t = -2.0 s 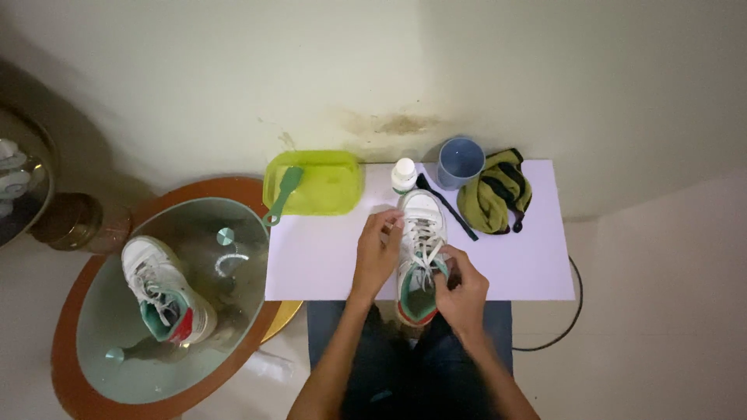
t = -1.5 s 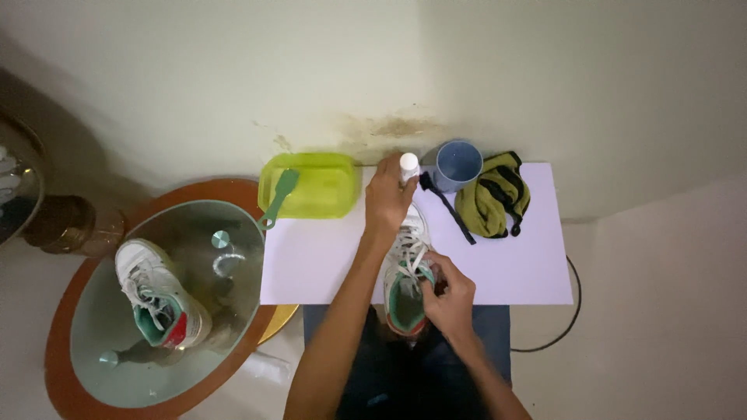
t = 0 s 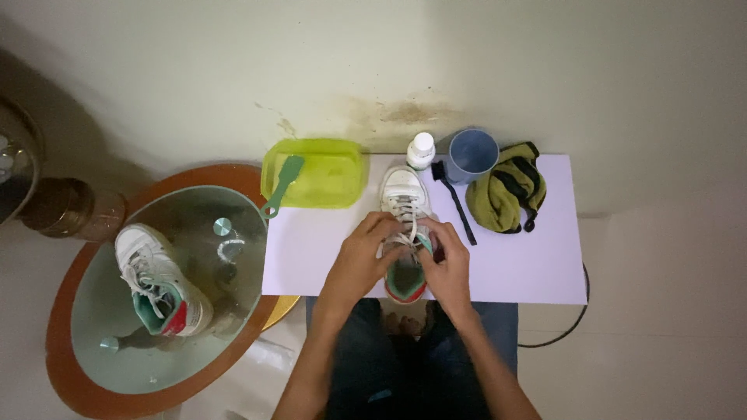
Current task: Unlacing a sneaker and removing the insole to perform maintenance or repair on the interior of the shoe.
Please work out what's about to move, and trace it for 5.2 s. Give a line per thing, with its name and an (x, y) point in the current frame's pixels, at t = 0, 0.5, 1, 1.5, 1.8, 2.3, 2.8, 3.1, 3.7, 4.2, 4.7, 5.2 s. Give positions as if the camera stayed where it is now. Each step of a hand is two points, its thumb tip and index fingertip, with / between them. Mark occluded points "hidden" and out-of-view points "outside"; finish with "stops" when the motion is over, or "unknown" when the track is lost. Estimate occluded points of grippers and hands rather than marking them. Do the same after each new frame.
white shoelace: (404, 224) (399, 223) (395, 228) (407, 229) (416, 230) (414, 242) (399, 224) (396, 218) (389, 224) (401, 218) (409, 223) (408, 223)
left hand: (405, 246)/(407, 226) (376, 218)/(383, 215) (391, 242)/(388, 219) (405, 260)/(406, 233) (407, 252)/(409, 233) (398, 250)/(400, 243) (389, 232)/(394, 229) (390, 228)/(387, 209) (365, 222)/(371, 222) (386, 250)/(376, 217) (423, 255)/(408, 239) (427, 257)/(410, 234)
right hand: (423, 249)/(417, 219) (426, 251)/(413, 220) (427, 250)/(410, 218) (413, 245)/(415, 239) (454, 234)/(445, 240) (466, 209)/(464, 244) (411, 247)/(400, 224) (409, 239)/(400, 225) (407, 242)/(396, 226) (416, 241)/(414, 221) (421, 235)/(420, 232) (419, 236)/(419, 233)

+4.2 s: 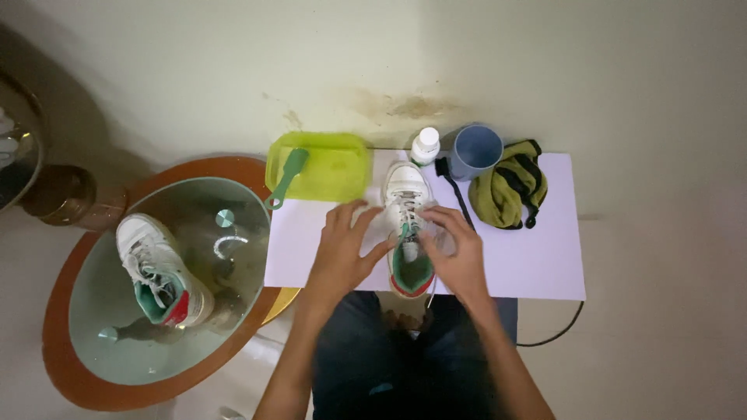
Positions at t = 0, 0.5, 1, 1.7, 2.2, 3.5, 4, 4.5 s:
white shoelace: (407, 210) (415, 215) (414, 215) (419, 218) (421, 218) (421, 220) (419, 210) (403, 212)
left hand: (392, 241)/(382, 208) (428, 247)/(413, 231) (432, 249)/(415, 226) (423, 246)/(418, 228) (425, 245)/(419, 228) (425, 246)/(418, 226) (423, 240)/(407, 217) (407, 224)/(406, 223)
right hand: (421, 232)/(420, 213) (426, 228)/(425, 224) (425, 228)/(424, 226) (449, 226)/(438, 216) (464, 211)/(452, 213) (438, 242)/(440, 241) (473, 200)/(467, 211) (423, 246)/(414, 209)

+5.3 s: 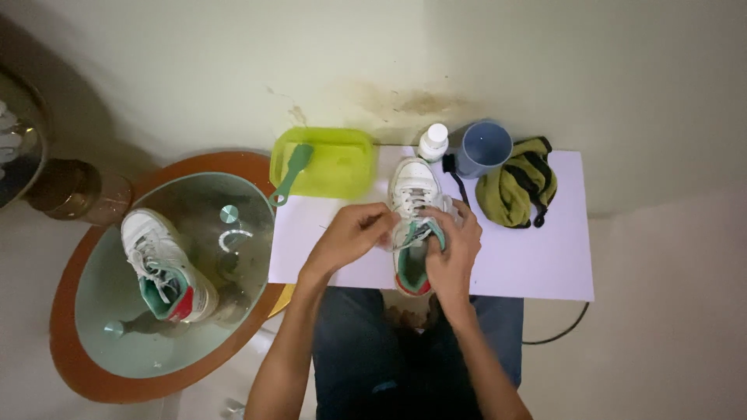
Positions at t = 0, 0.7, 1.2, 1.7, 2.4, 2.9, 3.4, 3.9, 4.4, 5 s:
white shoelace: (405, 210) (404, 220) (411, 207) (417, 207) (420, 206) (425, 208) (425, 210) (425, 208) (413, 208) (415, 210)
left hand: (394, 218)/(398, 233) (396, 237)/(395, 232) (405, 212)/(405, 213) (443, 240)/(424, 203) (428, 245)/(414, 201) (427, 242)/(411, 202) (429, 245)/(411, 203) (431, 244)/(409, 202) (402, 230)/(390, 215) (381, 203)/(377, 198)
right hand: (436, 237)/(421, 208) (434, 239)/(436, 197) (433, 240)/(427, 210) (438, 233)/(426, 209) (427, 215)/(425, 214) (438, 210)/(439, 213) (446, 215)/(437, 224) (453, 214)/(445, 204) (462, 228)/(438, 194) (431, 219)/(420, 224)

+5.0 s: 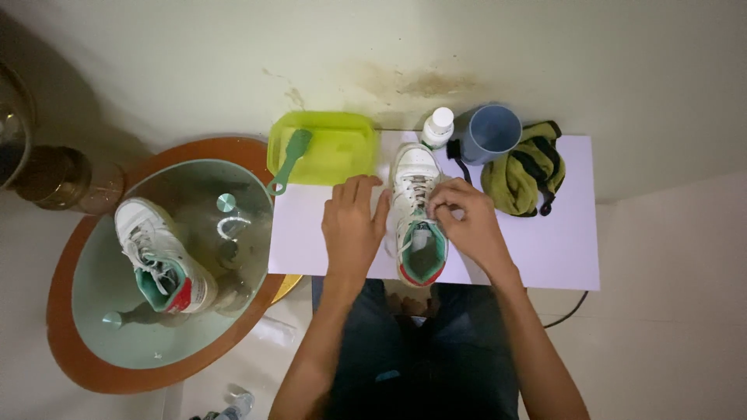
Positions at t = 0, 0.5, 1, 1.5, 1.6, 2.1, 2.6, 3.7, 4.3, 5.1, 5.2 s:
left hand: (385, 192)/(380, 186) (415, 203)/(416, 203) (411, 190)/(409, 190) (402, 188)/(405, 189) (403, 190)/(408, 190) (401, 199)/(400, 200) (377, 188)/(384, 192) (370, 183)/(379, 181) (405, 210)/(405, 192) (426, 228)/(421, 187) (425, 229)/(421, 188)
right hand: (436, 208)/(424, 213) (431, 204)/(430, 201) (427, 199)/(433, 194) (424, 204)/(433, 202) (426, 203)/(429, 202) (431, 198)/(429, 193) (433, 200)/(437, 197) (447, 209)/(447, 209) (497, 165)/(494, 181) (482, 208)/(474, 199) (471, 197)/(472, 191)

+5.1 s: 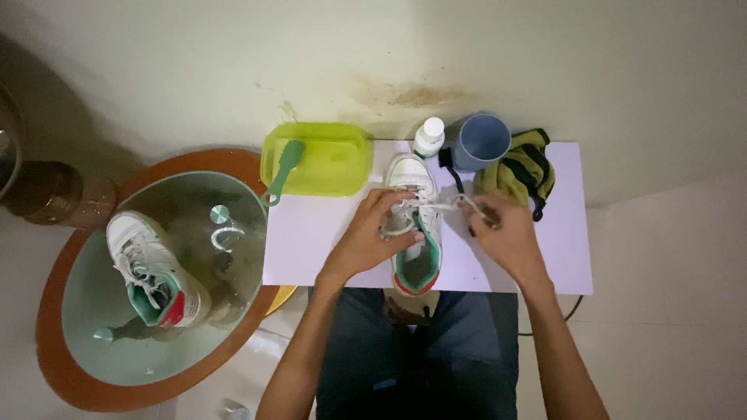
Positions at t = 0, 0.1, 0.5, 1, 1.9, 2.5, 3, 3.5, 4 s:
white shoelace: (425, 204) (426, 202) (414, 202) (417, 202) (413, 203) (406, 202) (398, 195) (400, 206) (393, 197)
left hand: (419, 235)/(414, 194) (419, 235)/(414, 195) (400, 206)/(405, 203) (404, 210)/(401, 199) (404, 201)/(409, 174) (400, 211)/(394, 209) (377, 174)/(379, 170) (383, 217)/(386, 214) (369, 182)/(386, 175)
right hand: (474, 214)/(466, 205) (463, 203)/(464, 197) (416, 233)/(414, 186) (418, 225)/(414, 184) (427, 222)/(417, 187) stops

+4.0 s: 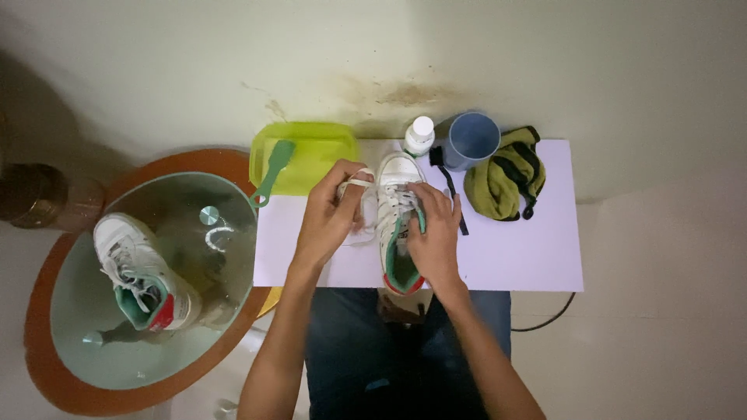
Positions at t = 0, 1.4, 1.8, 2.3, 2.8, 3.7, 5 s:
white shoelace: (383, 197) (400, 200) (404, 201) (408, 205) (405, 207) (407, 197) (404, 196)
left hand: (359, 182)/(375, 175) (408, 228)/(399, 183) (405, 226)/(396, 181) (406, 225)/(396, 183) (406, 225)/(396, 182) (407, 226)/(399, 183) (389, 198)/(395, 195)
right hand: (416, 219)/(408, 183) (402, 203)/(408, 209) (410, 208)/(415, 218) (430, 201)/(428, 216) (430, 218)/(420, 233) (427, 210)/(424, 200) (414, 192)/(411, 191)

